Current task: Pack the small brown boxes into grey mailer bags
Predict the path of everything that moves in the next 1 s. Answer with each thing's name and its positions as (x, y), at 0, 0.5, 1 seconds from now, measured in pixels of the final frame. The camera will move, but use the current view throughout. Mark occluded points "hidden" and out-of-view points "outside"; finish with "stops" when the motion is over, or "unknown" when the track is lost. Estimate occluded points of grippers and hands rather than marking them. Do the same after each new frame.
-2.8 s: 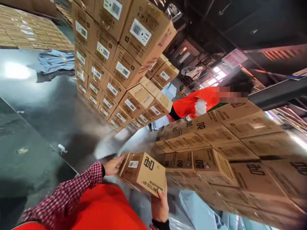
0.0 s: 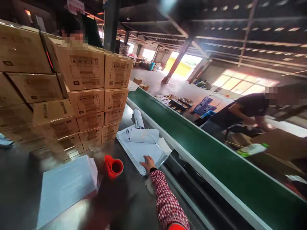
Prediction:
grey mailer bag: (141, 152) (129, 160) (76, 196)

